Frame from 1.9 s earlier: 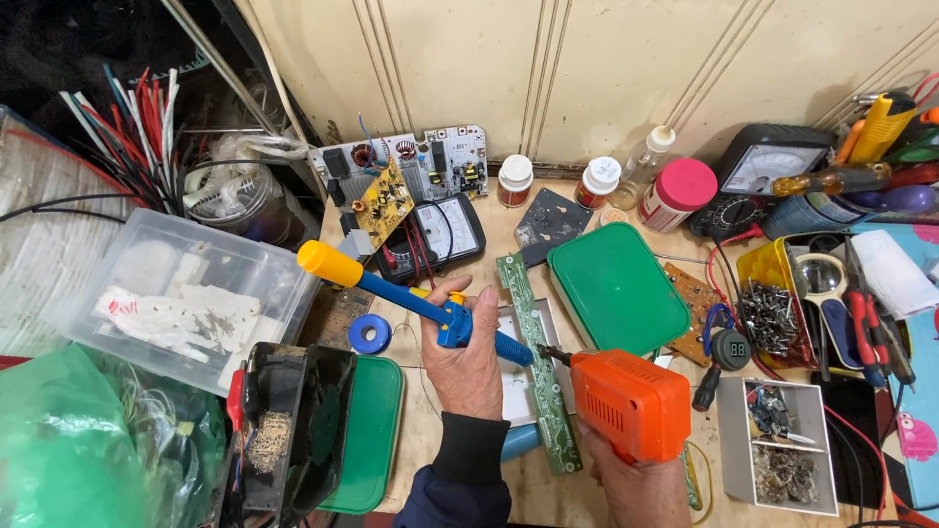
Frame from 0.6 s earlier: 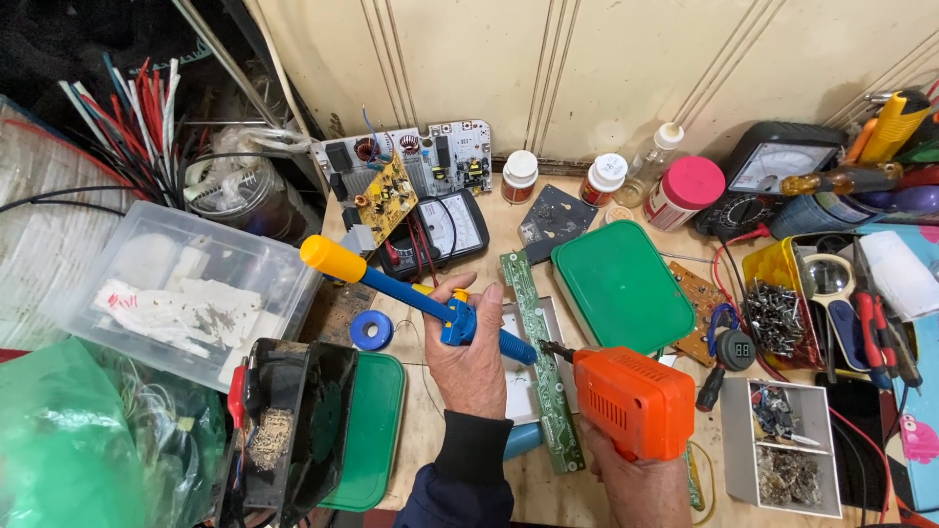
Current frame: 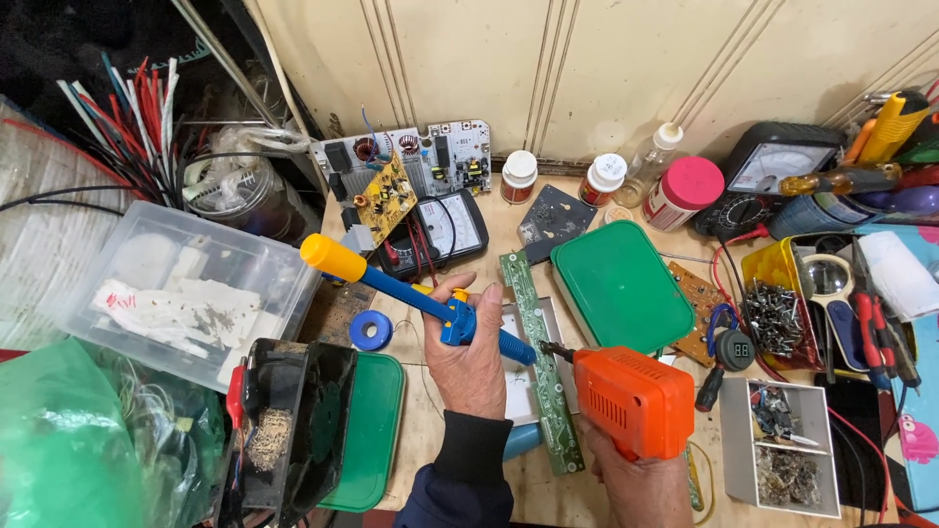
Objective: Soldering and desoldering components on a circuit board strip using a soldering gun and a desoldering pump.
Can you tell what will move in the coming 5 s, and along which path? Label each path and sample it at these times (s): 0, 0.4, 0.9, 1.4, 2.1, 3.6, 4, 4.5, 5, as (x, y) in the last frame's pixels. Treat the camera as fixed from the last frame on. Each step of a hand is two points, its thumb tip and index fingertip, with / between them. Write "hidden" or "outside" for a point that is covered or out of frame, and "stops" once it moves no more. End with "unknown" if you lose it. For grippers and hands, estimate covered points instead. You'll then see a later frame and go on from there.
orange soldering gun: (632, 400) (637, 404) (636, 402) (635, 402) (637, 404) (708, 437) (930, 514) (885, 509) (865, 521)
large blue and yellow desoldering pump: (440, 311) (436, 311) (434, 310) (416, 274) (452, 237) (438, 268) (583, 504) outside outside
left hand: (498, 294)/(471, 281) (492, 293)/(465, 278) (487, 291)/(461, 278) (465, 248)/(447, 244) (494, 217)/(480, 219) (504, 255)/(461, 249) outside/(580, 492) outside outside
right hand: (586, 428)/(599, 407) (592, 430)/(602, 414) (589, 428)/(600, 411) (594, 432)/(602, 411) (596, 433)/(602, 414) (649, 454)/(662, 438) (828, 506)/(834, 490) outside/(800, 495) (777, 522)/(759, 483)

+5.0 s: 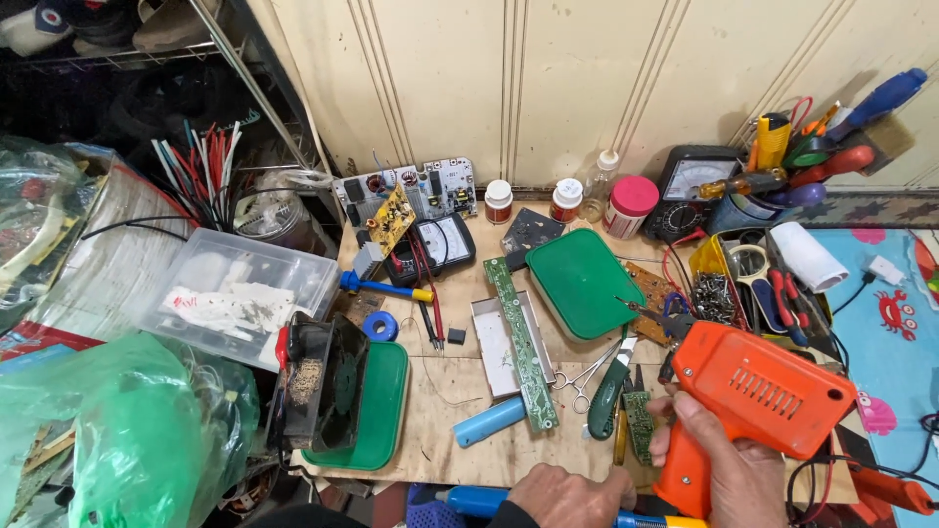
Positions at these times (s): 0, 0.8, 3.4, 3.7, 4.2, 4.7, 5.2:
orange soldering gun: (748, 393) (812, 397) hidden (598, 372) (595, 366) stops
large blue and yellow desoldering pump: (565, 513) (512, 470) (422, 296) (424, 294) (427, 267) (431, 261) (433, 262)
left hand: (613, 505)/(614, 494) (534, 484)/(505, 473) (460, 272)/(449, 275) (460, 272)/(449, 275) (462, 247)/(451, 250) (467, 243)/(455, 245) (471, 244)/(457, 245)
right hand: (689, 404)/(680, 386) (751, 400)/(741, 388) unknown

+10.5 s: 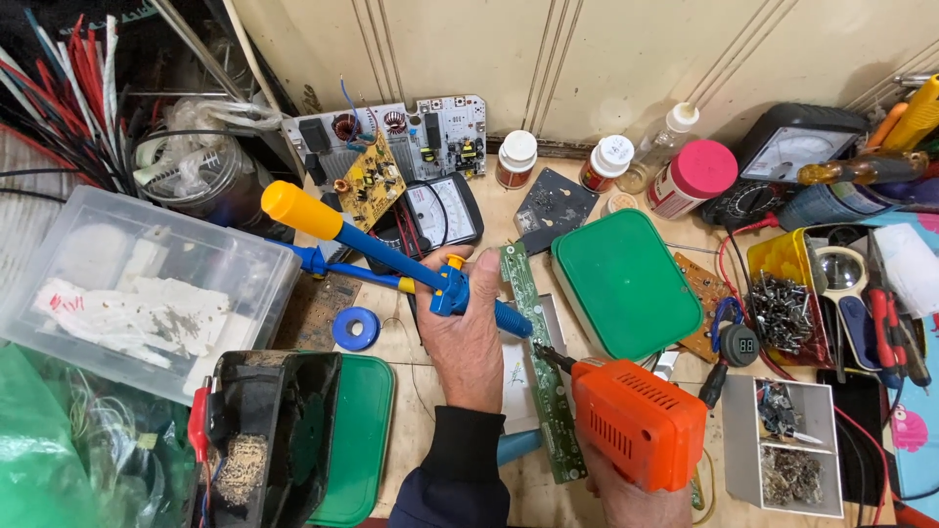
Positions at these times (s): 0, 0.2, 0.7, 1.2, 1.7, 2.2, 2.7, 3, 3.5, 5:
orange soldering gun: (637, 422) (641, 423) (642, 422) (637, 423) (637, 425) (638, 426) (638, 425) (644, 429) (822, 454) (820, 470)
large blue and yellow desoldering pump: (436, 280) (435, 280) (433, 280) (433, 279) (433, 256) (459, 227) (482, 222) (463, 225) (490, 373) (436, 493)
left hand: (495, 261)/(470, 253) (492, 260)/(467, 254) (490, 261)/(466, 253) (487, 259)/(464, 252) (487, 239)/(464, 233) (509, 221)/(484, 217) (532, 229)/(504, 227) (505, 220)/(474, 225) (477, 359)/(442, 316) (550, 382)/(545, 383)
right hand: (578, 428)/(589, 385) (582, 432)/(592, 386) (585, 438)/(596, 389) (577, 425)/(584, 382) (579, 436)/(586, 385) (581, 445)/(589, 389) (580, 438)/(591, 385) (584, 441)/(605, 393) (765, 467)/(745, 463) outside/(787, 523)

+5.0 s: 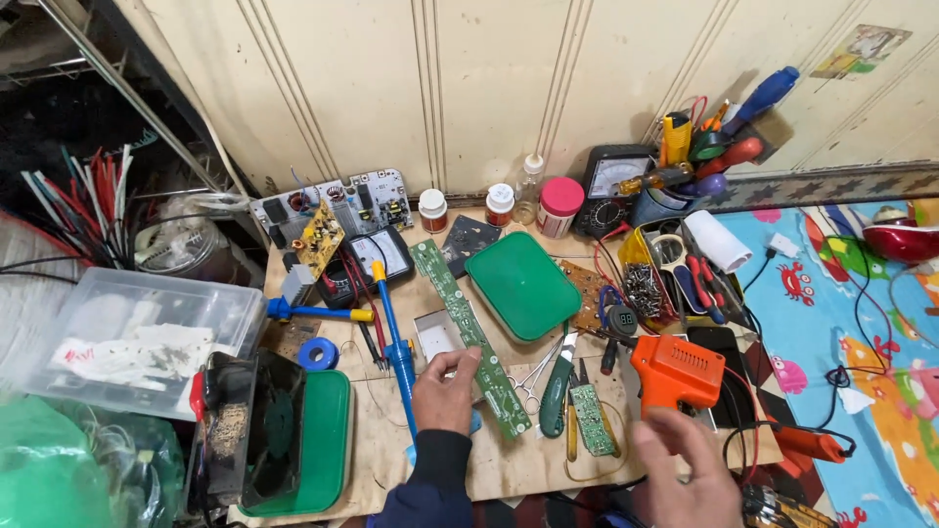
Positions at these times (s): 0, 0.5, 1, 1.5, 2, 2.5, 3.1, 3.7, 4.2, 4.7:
long green circuit board strip: (469, 337) (532, 348) (464, 378) (423, 408) (412, 419) (411, 414) (416, 407) (425, 406) (419, 410) (436, 397)
left hand: (475, 357)/(474, 364) (526, 437)/(506, 417) (463, 437)/(463, 394) (441, 448)/(445, 413) (438, 459)/(442, 430) (433, 458)/(442, 427) (439, 457)/(436, 427) (430, 460)/(451, 421) (440, 450)/(451, 415) (453, 462)/(454, 411)
right hand: (645, 436)/(653, 418) (534, 406)/(527, 364) (495, 464)/(499, 406) (471, 499)/(468, 423) (466, 505)/(459, 432) (464, 505)/(463, 434) (468, 509)/(466, 432) (475, 493)/(478, 425) (471, 492)/(471, 430) (472, 489)/(480, 422)

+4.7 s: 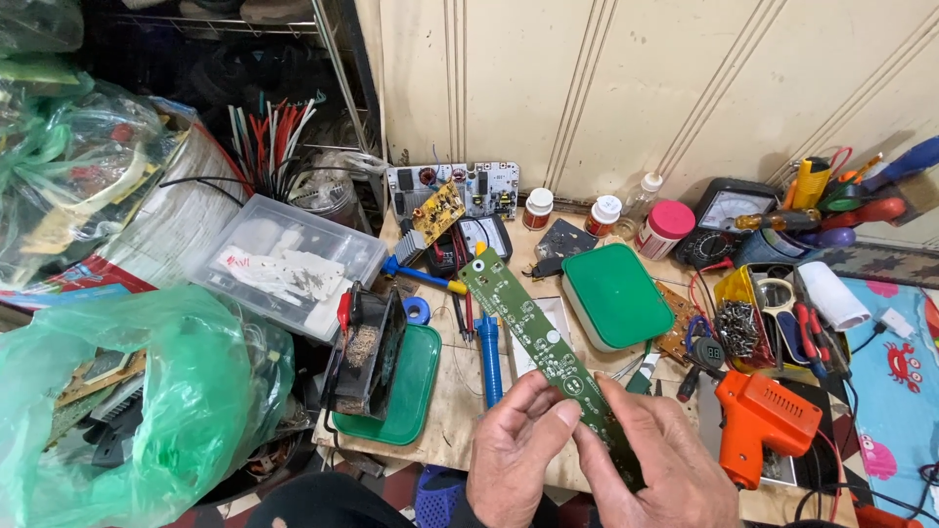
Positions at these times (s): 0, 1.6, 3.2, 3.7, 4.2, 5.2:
orange soldering gun: (763, 415) outside hidden hidden (720, 329) (721, 320)
long green circuit board strip: (555, 359) (578, 272) (567, 216) (574, 222) (575, 226) (576, 231)
left hand: (563, 417)/(565, 377) (577, 305)/(566, 259) (575, 260)/(559, 203) (577, 263)/(561, 200) (577, 262)/(563, 202) (576, 264)/(568, 198)
right hand: (580, 443)/(601, 384) (862, 406)/(876, 411) unknown

